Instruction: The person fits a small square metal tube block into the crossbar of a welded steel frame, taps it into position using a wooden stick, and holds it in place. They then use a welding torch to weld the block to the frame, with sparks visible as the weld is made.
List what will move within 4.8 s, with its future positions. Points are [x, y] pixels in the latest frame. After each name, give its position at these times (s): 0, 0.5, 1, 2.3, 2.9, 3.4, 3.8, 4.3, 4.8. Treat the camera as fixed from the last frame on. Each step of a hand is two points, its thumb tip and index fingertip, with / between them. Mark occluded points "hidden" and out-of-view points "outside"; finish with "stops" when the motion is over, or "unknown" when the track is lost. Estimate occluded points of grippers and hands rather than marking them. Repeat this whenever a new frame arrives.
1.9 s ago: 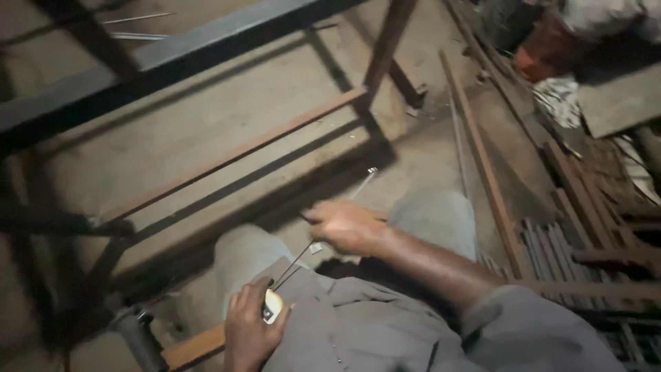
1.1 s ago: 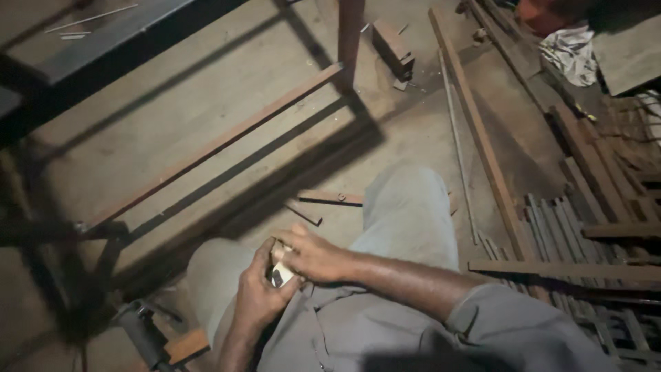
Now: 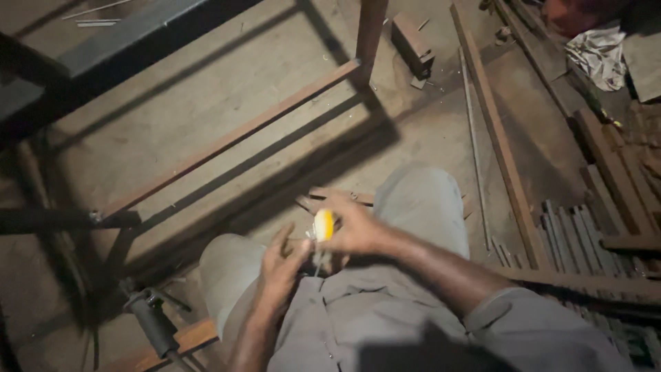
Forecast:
yellow and white tape measure: [323, 224] [436, 154] [448, 163] hidden hidden hidden hidden hidden hidden
short square steel tube: hidden hidden hidden [299, 226] [301, 240] [297, 242] [294, 246] [296, 257] [283, 254]
left hand: [305, 245]/[293, 225] [227, 305]/[208, 305] [232, 298]/[212, 298] [287, 238]/[275, 214] [305, 255]/[287, 231] [305, 255]/[286, 236] [302, 261]/[287, 237] [297, 275]/[284, 244] [263, 254]/[274, 247]
right hand: [324, 241]/[319, 209] [420, 156]/[429, 140] [440, 156]/[445, 156] [318, 240]/[305, 234] [317, 252]/[304, 249] [318, 260]/[303, 261] [317, 257]/[311, 257] [316, 259]/[302, 251] [308, 261]/[292, 250]

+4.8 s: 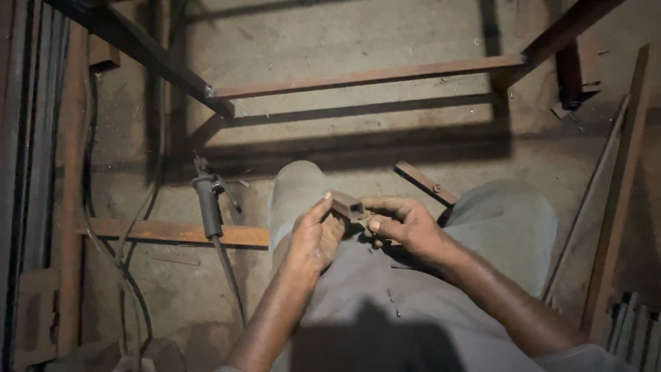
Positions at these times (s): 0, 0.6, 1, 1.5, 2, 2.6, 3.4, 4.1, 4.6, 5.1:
short square steel tube: [346, 206] [348, 204] [345, 206] [349, 191] [403, 38] outside outside outside outside outside
left hand: [326, 197]/[337, 196] [326, 195]/[335, 195] [331, 199]/[326, 192] [346, 184]/[340, 174] [415, 56]/[409, 39] outside outside outside outside outside
right hand: [371, 223]/[358, 206] [374, 222]/[363, 206] [376, 217]/[370, 213] [372, 199]/[368, 197] [404, 87]/[401, 62] outside outside outside outside outside

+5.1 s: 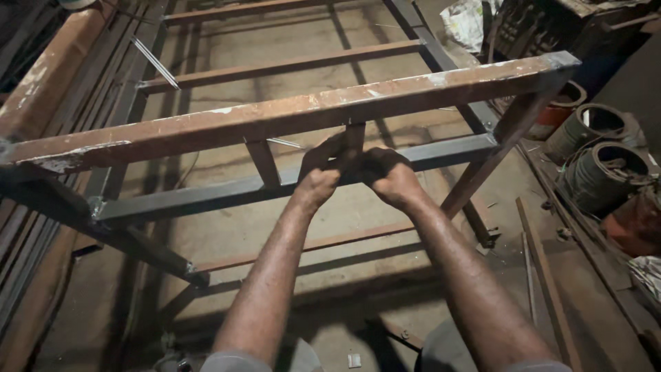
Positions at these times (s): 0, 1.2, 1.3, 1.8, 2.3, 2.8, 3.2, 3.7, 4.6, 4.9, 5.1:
left hand: [352, 157]/[351, 135] [354, 151]/[349, 133] [354, 151]/[350, 134] [355, 153]/[352, 135] [354, 158]/[353, 137] [355, 155]/[352, 137] [356, 154]/[352, 137] [357, 154]/[354, 134] [352, 165]/[358, 136] [358, 166]/[367, 136] [367, 159]/[369, 140]
right hand: [360, 173]/[360, 163] [361, 173]/[361, 162] [360, 172]/[361, 160] [361, 170]/[363, 160] [364, 173]/[362, 163] [365, 176]/[363, 161] [363, 176]/[361, 163] [364, 174]/[364, 161] [327, 321]/[323, 306] [376, 225]/[382, 204] [381, 175]/[382, 140]

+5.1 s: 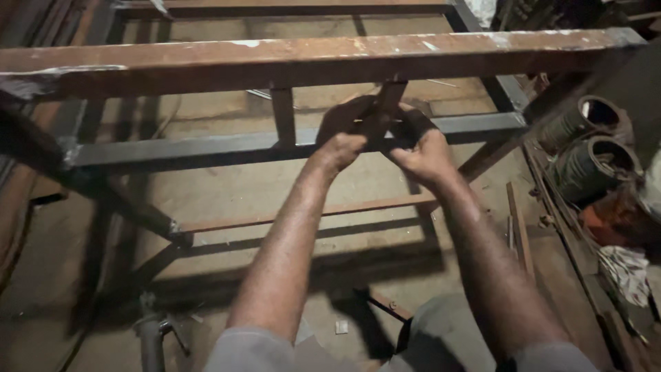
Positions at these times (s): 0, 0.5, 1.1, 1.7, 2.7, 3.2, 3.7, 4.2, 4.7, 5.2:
short square steel tube: [384, 110] [385, 111] [426, 101] [383, 108] [383, 108] [383, 108] [379, 109] [379, 105] [379, 111] [381, 111]
welding electrode holder with cable: [151, 337] [151, 337] [153, 343] [232, 325] [406, 284] [399, 281] stops
left hand: [379, 128]/[383, 106] [365, 168]/[347, 138] [186, 326]/[160, 350] [252, 318]/[228, 324] [269, 331]/[261, 321] [352, 121]/[339, 93] [356, 123]/[355, 100] [361, 122]/[359, 100] [362, 120]/[362, 100] [364, 119]/[365, 99]
right hand: [391, 146]/[396, 108] [384, 143]/[385, 118] [450, 120]/[458, 112] [280, 349]/[275, 320] [390, 259]/[386, 264] [369, 239]/[384, 217] [366, 142]/[373, 120] [368, 143]/[375, 127] [368, 147]/[373, 136] [371, 143]/[375, 130]

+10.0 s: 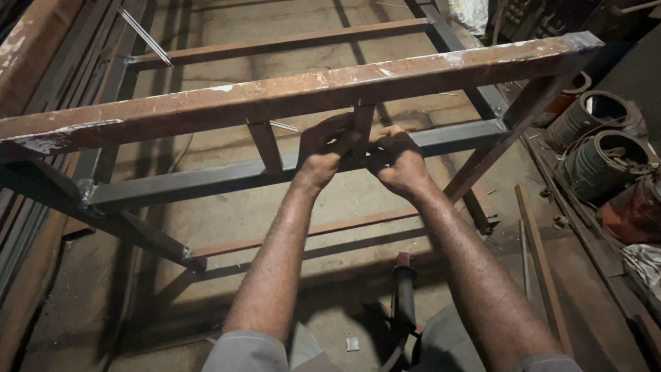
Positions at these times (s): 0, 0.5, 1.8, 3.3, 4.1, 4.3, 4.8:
welding electrode holder with cable: [405, 292] [405, 292] [405, 292] [532, 228] [501, 199] [502, 199] [471, 208]
right hand: [369, 162]/[371, 147] [370, 162]/[373, 146] [384, 244]/[400, 228] [525, 276]/[546, 238] [487, 239]/[521, 201] [488, 238]/[520, 203] [493, 240]/[509, 214]

